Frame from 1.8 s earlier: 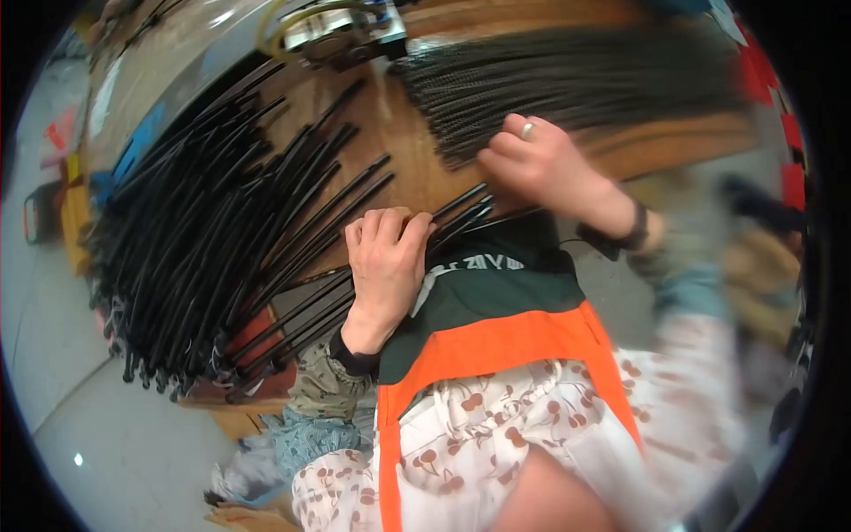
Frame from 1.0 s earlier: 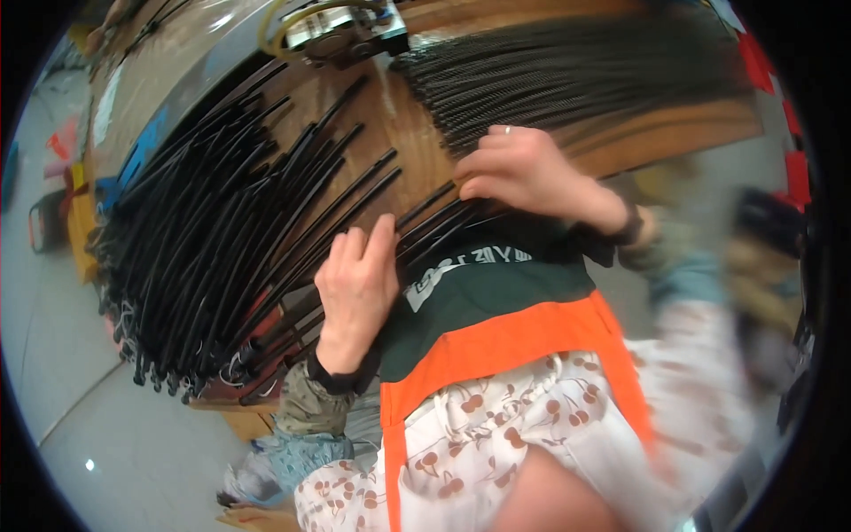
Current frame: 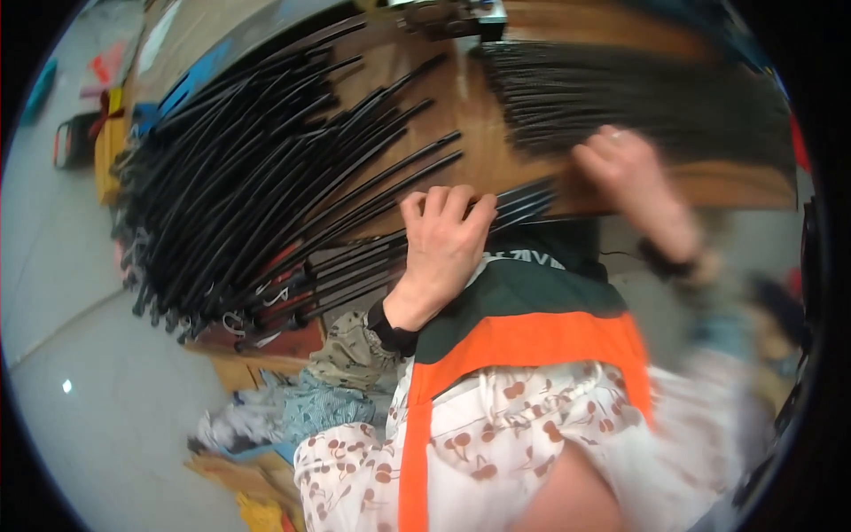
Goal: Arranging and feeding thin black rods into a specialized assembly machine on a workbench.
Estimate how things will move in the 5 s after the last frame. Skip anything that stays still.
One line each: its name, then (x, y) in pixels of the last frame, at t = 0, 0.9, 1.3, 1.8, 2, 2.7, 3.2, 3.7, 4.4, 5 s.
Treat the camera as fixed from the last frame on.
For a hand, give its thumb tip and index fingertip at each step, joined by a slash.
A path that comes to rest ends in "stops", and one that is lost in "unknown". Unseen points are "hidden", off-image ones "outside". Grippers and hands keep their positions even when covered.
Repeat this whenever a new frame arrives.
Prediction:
bundle of black rods: (399, 255) (381, 264) (381, 264) (381, 264) (397, 258) (390, 254) (391, 257) (426, 233) stops
black umbrella shaft rod: hidden hidden hidden hidden hidden hidden hidden (350, 194) (372, 217) (389, 209)
long coil spring: hidden hidden hidden hidden hidden hidden hidden (646, 111) (640, 142) (657, 124)
left hand: (485, 214)/(491, 199) (391, 210)/(409, 188) (392, 192)/(388, 179) (330, 177)/(322, 168) (396, 232)/(414, 194) (472, 235)/(488, 207) (498, 218)/(501, 188) (371, 174)/(368, 161) (425, 198)/(474, 150) (464, 180)/(476, 150)
right hand: (592, 171)/(593, 169) (590, 167)/(575, 150) (574, 175)/(565, 161) (571, 169)/(565, 160) (564, 173)/(562, 157) (580, 205)/(563, 184) (588, 177)/(579, 165) (581, 129)/(581, 119) (524, 164)/(518, 141) (545, 144)/(534, 122)

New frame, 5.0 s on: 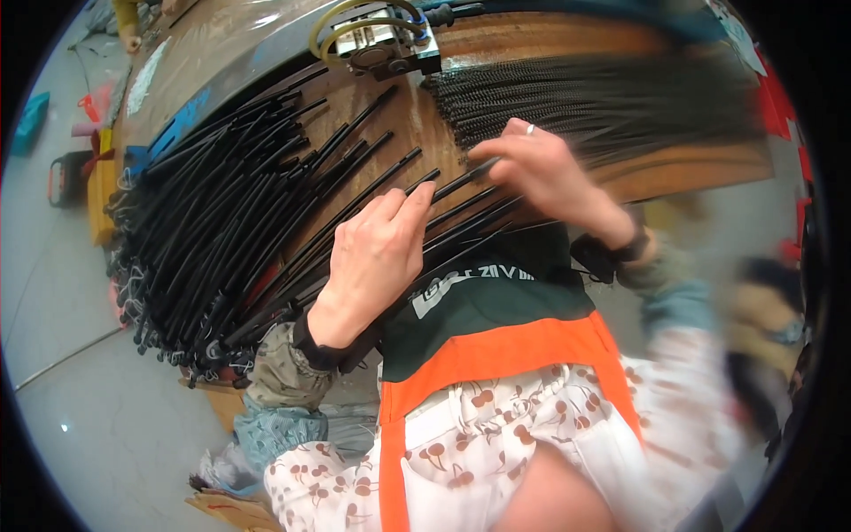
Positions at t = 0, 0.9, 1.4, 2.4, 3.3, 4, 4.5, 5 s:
black umbrella shaft rod: (359, 246) (368, 136) (691, 5) outside outside (79, 122) (158, 42) (192, 39)
long coil spring: (598, 133) (615, 104) (681, 95) (676, 85) (601, 12) outside hidden hidden
left hand: (423, 214)/(431, 186) (443, 148)/(468, 114) outside (530, 1)/outside (192, 7)/outside (120, 128)/(116, 108) (277, 17)/(280, 12) (338, 0)/(329, 7)
right hand: (495, 171)/(482, 153) (521, 138)/(525, 81) (649, 61)/(656, 37) (643, 53)/(653, 26) (601, 21)/outside outside outside outside

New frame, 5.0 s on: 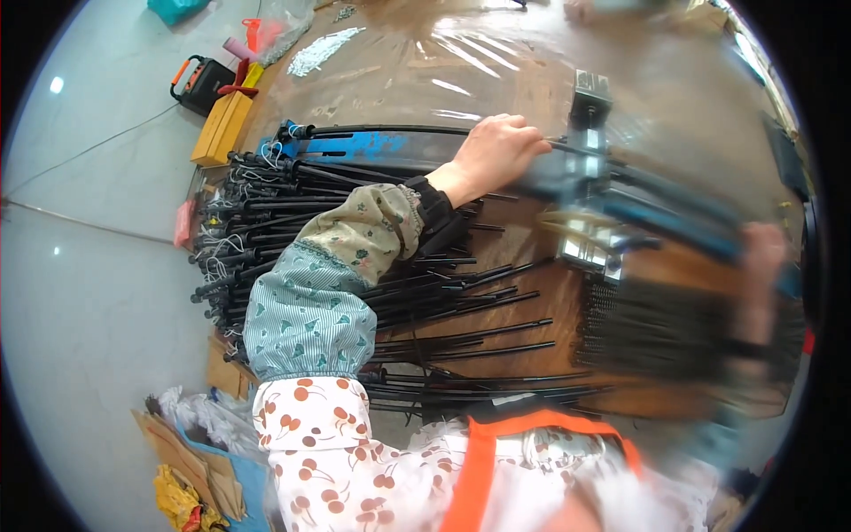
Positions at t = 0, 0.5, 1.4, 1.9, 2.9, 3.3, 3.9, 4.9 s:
bundle of black rods: (439, 392) (439, 392) (439, 392) (431, 371) (458, 351) (465, 276) (599, 178) (470, 243)
black umbrella shaft rod: (445, 130) (478, 130) hidden hidden hidden (774, 181) stops
bunch of long coil springs: hidden hidden (675, 389) (656, 381) (666, 375) (687, 330) (742, 325) (705, 342)
left hand: (545, 147)/(533, 144) (532, 138)/(517, 140) (463, 138)/(469, 131) (545, 384)/(547, 371) (565, 375)/(564, 365) (570, 325)/(580, 314) (679, 249)/(687, 233) (576, 309)/(590, 283)
right hand: (750, 232)/(751, 225) (675, 264)/(681, 246) (603, 402)/(608, 387) (611, 388)/(596, 369) (600, 368)/(607, 356) (675, 331)/(680, 318) (735, 315)/(746, 301) (674, 328)/(690, 305)

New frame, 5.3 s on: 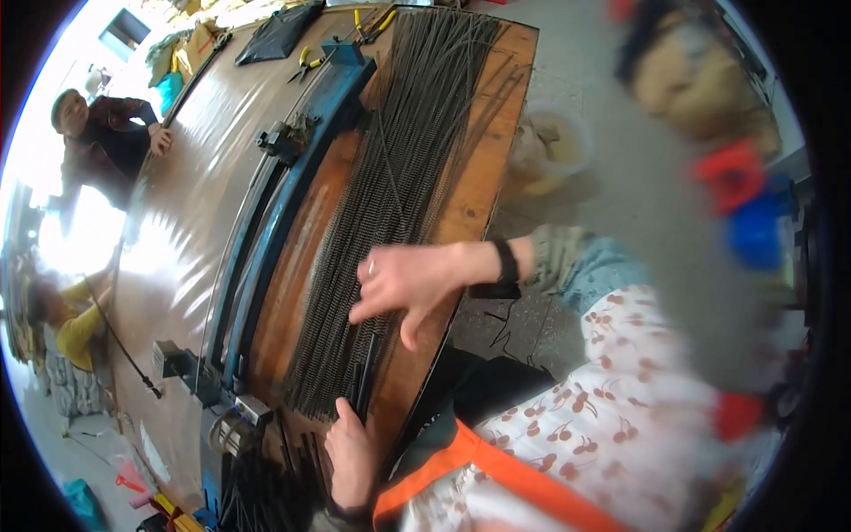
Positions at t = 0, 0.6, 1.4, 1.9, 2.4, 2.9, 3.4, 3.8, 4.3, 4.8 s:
bundle of black rods: (348, 446) (350, 452) (345, 447) (344, 455) (351, 482) (366, 466) (373, 494) (376, 503) (370, 493) (370, 493)
bunch of long coil springs: (425, 226) (439, 212) (427, 214) (395, 248) (419, 250) (417, 257) (431, 260) hidden hidden hidden
left hand: (370, 416)/(345, 408) (363, 415)/(340, 407) (355, 417)/(334, 410) (354, 420)/(330, 412) (361, 457)/(338, 449) (370, 441)/(355, 444) (385, 430)/(353, 430) (382, 453)/(375, 449) (296, 445)/(295, 446) (297, 433)/(298, 434)
right hand: (389, 310)/(387, 291) (528, 62)/(525, 61) (514, 69)/(506, 69) (449, 128)/(407, 83) (367, 361)/(357, 353) (380, 365)/(377, 350) (402, 345)/(389, 332) (335, 353)/(318, 361) (330, 351)/(315, 360) (313, 397)/(306, 393)

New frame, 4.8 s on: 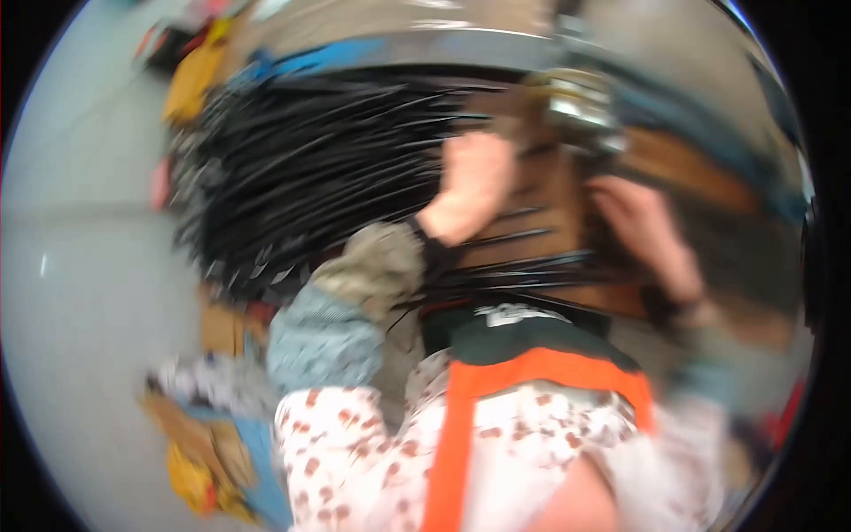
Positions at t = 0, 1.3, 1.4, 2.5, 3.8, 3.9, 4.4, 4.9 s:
black umbrella shaft rod: hidden (441, 233) (432, 235) (559, 50) (444, 1) (444, 8) (476, 26) (415, 43)
long coil spring: hidden (693, 248) (685, 239) (730, 194) (725, 150) (724, 139) (731, 147) (734, 146)
left hand: (496, 163)/(495, 164) (569, 228)/(569, 210) (572, 224)/(572, 206) (602, 90)/(630, 83) (467, 14)/outside (437, 15)/outside (487, 34)/(543, 18) (435, 44)/(482, 25)
right hand: (605, 201)/(600, 189) (625, 227)/(622, 210) (634, 222)/(633, 209) (705, 191)/(728, 167) (712, 144)/(711, 129) (694, 115)/(699, 103) (718, 139)/(723, 130) (711, 123)/(716, 113)

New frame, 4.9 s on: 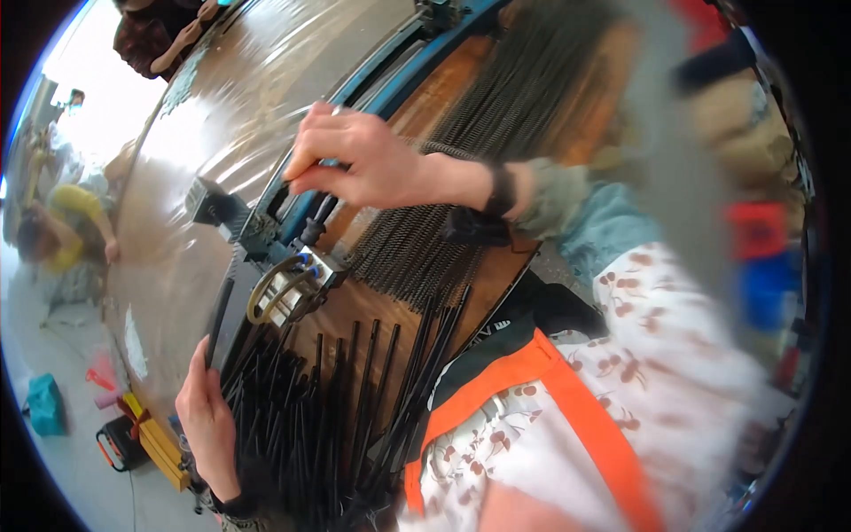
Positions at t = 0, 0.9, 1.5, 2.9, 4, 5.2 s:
black umbrella shaft rod: (203, 392) (243, 394) (235, 372) (181, 428) (202, 325) (179, 353)
long coil spring: (326, 146) (392, 142) (375, 178) (214, 199) hidden hidden
left hand: (208, 376)/(202, 341) (256, 380)/(255, 354) (233, 367)/(226, 340) (178, 402)/(166, 391) (233, 256)/(231, 259) (180, 324)/(167, 311)
right hand: (291, 186)/(283, 174) (353, 246)/(360, 228) (334, 235)/(304, 199) (236, 185)/(236, 179) (389, 50)/(361, 47) (399, 251)/(381, 237)

